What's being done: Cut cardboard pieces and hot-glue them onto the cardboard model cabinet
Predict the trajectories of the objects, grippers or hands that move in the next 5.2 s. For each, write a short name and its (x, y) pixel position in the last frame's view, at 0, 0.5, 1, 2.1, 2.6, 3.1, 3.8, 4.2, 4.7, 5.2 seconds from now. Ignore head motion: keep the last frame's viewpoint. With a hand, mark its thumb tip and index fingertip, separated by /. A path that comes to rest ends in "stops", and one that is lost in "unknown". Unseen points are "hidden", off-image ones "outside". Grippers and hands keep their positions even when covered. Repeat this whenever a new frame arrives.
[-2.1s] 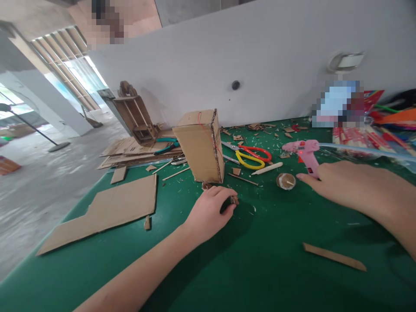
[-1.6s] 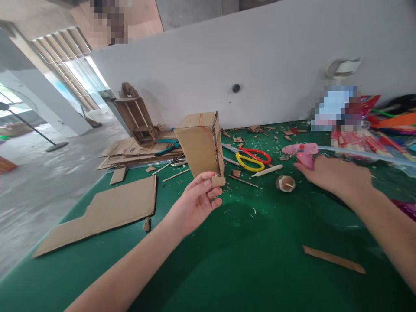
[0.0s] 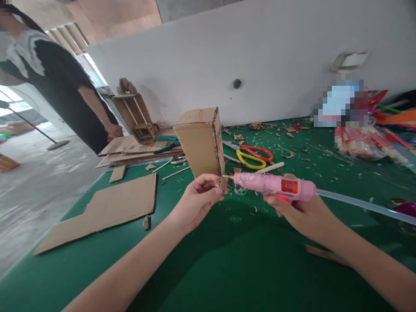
pink hot glue gun: (278, 186) (277, 192) (280, 185) (266, 199) (265, 203) (267, 201) (275, 198) (270, 199) (267, 203) (267, 204)
left hand: (222, 190)/(218, 180) (222, 189)/(217, 180) (222, 188)/(218, 180) (218, 192)/(223, 185) (219, 192)/(222, 186) (220, 192)/(221, 186) (215, 188)/(221, 183) (212, 192)/(223, 185) (213, 190)/(222, 187) (216, 191)/(224, 188)
right hand: (264, 195)/(270, 207) (263, 201)/(275, 211) (268, 193)/(269, 203) (258, 206)/(269, 208) (255, 210)/(264, 207) (256, 207)/(266, 206) (263, 204)/(269, 201) (259, 207)/(268, 207) (257, 210)/(269, 209) (260, 212)/(269, 207)

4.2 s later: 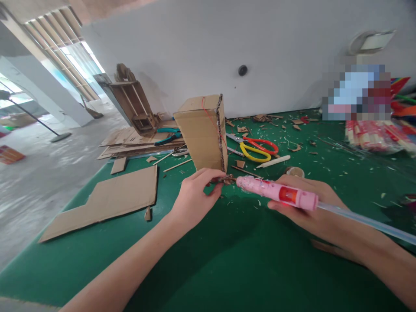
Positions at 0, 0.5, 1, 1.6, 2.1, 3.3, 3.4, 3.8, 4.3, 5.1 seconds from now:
pink hot glue gun: (280, 192) (276, 197) (276, 197) (292, 186) (281, 188) (285, 189) (286, 189) (290, 182) (286, 165) (285, 169)
small cardboard bracket piece: (228, 179) (229, 179) (229, 179) (230, 185) (235, 191) (234, 190) (234, 190) (235, 190) (238, 183) (240, 184)
left hand: (215, 185)/(226, 177) (216, 182)/(226, 179) (218, 183)/(227, 180) (226, 194)/(226, 198) (229, 202)/(228, 205) (229, 200)/(228, 204) (229, 200)/(227, 204) (229, 199)/(229, 203) (238, 191)/(233, 184) (244, 193)/(232, 190)
right hand: (266, 200)/(274, 201) (263, 203)/(275, 202) (267, 206)/(275, 201) (281, 194)/(295, 200) (272, 199)/(289, 203) (276, 200)/(292, 204) (277, 202)/(289, 207) (279, 190)/(290, 198) (277, 163)/(273, 169) (269, 177)/(260, 181)

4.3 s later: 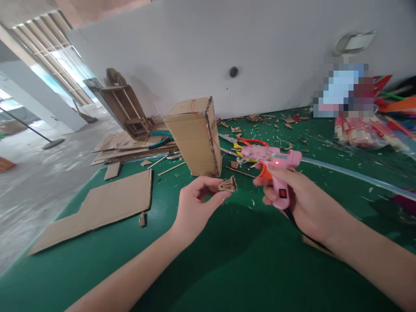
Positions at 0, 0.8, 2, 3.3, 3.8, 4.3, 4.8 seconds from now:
pink hot glue gun: (274, 165) (272, 169) (286, 176) (278, 177) (283, 180) (281, 178) (278, 185)
small cardboard bracket piece: (229, 185) (230, 186) (210, 169) (213, 174) stops
left hand: (229, 193)/(223, 185) (234, 194)/(223, 191) (208, 177)/(205, 176) (210, 181)/(207, 179) stops
right hand: (265, 163)/(263, 168) (257, 178)/(249, 181) (263, 187)/(264, 197) (257, 187)/(277, 214) (258, 189)/(278, 216) (259, 186)/(278, 214) (254, 192)/(273, 218)

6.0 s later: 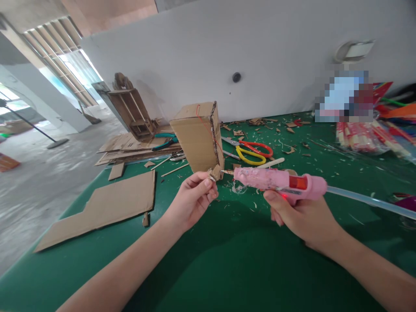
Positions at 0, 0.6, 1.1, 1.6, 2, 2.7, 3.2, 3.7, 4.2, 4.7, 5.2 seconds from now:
pink hot glue gun: (283, 183) (282, 182) (281, 182) (281, 182) (275, 183) (276, 185) (277, 188) (279, 183) (278, 189) (285, 177) (315, 139)
small cardboard bracket piece: (216, 173) (215, 173) (218, 175) (212, 170) (217, 174) (217, 175) (216, 174) (216, 175) (215, 173) (215, 174) (206, 164)
left hand: (212, 181)/(210, 182) (213, 181)/(209, 182) (214, 182)/(211, 183) (208, 177)/(206, 178) (214, 181)/(211, 181) (213, 181)/(212, 181) (212, 180)/(211, 181) (212, 181)/(210, 182) (211, 180)/(210, 182) (210, 180)/(209, 181) (200, 169)/(203, 157)
right hand: (263, 190)/(280, 215) (261, 190)/(280, 215) (261, 190)/(280, 217) (261, 191)/(277, 216) (256, 192)/(271, 211) (258, 195)/(275, 217) (257, 196)/(274, 217) (260, 193)/(278, 214) (260, 197)/(274, 215) (268, 185)/(272, 199) (298, 154)/(289, 153)

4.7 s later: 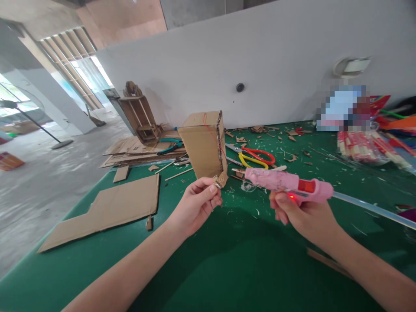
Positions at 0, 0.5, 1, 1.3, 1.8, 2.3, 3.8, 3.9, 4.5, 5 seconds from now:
pink hot glue gun: (290, 186) (317, 150) (326, 150) (337, 146) stops
small cardboard bracket piece: (221, 180) (213, 171) (177, 98) (185, 93) (183, 79) (158, 88) (182, 106) (188, 104) (202, 110) (199, 111)
left hand: (216, 186)/(215, 186) (208, 175)/(211, 164) (176, 104)/(173, 93) (181, 99)/(182, 89) (183, 83)/(180, 77) (152, 85)/(156, 81) (176, 102)/(183, 98) (180, 99)/(188, 97) (197, 107)/(208, 108) (194, 106)/(207, 109)
right hand: (272, 192)/(275, 206) (300, 163)/(291, 162) (306, 166)/(318, 177) (312, 176)/(341, 196) (225, 141)/(231, 115) (200, 135)/(207, 111) (226, 129)/(208, 96) (225, 127)/(208, 98) (225, 126)/(211, 110) (214, 127)/(212, 116)

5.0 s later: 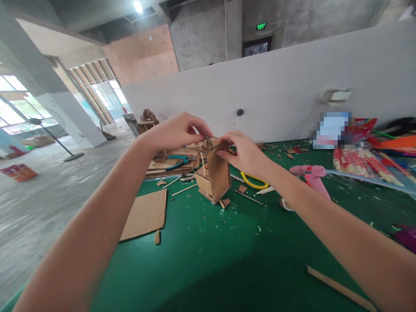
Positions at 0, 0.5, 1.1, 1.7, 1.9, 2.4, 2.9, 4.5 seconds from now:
small cardboard bracket piece: (207, 142) (207, 143) (206, 145) (202, 144) (203, 144) (200, 143) (199, 143) (197, 143)
left hand: (204, 140)/(213, 140) (205, 141)/(213, 140) (204, 141)/(212, 140) (199, 142)/(210, 137) (200, 142)/(210, 136) (203, 154)/(199, 120) (200, 154)/(202, 137) (200, 155)/(194, 132)

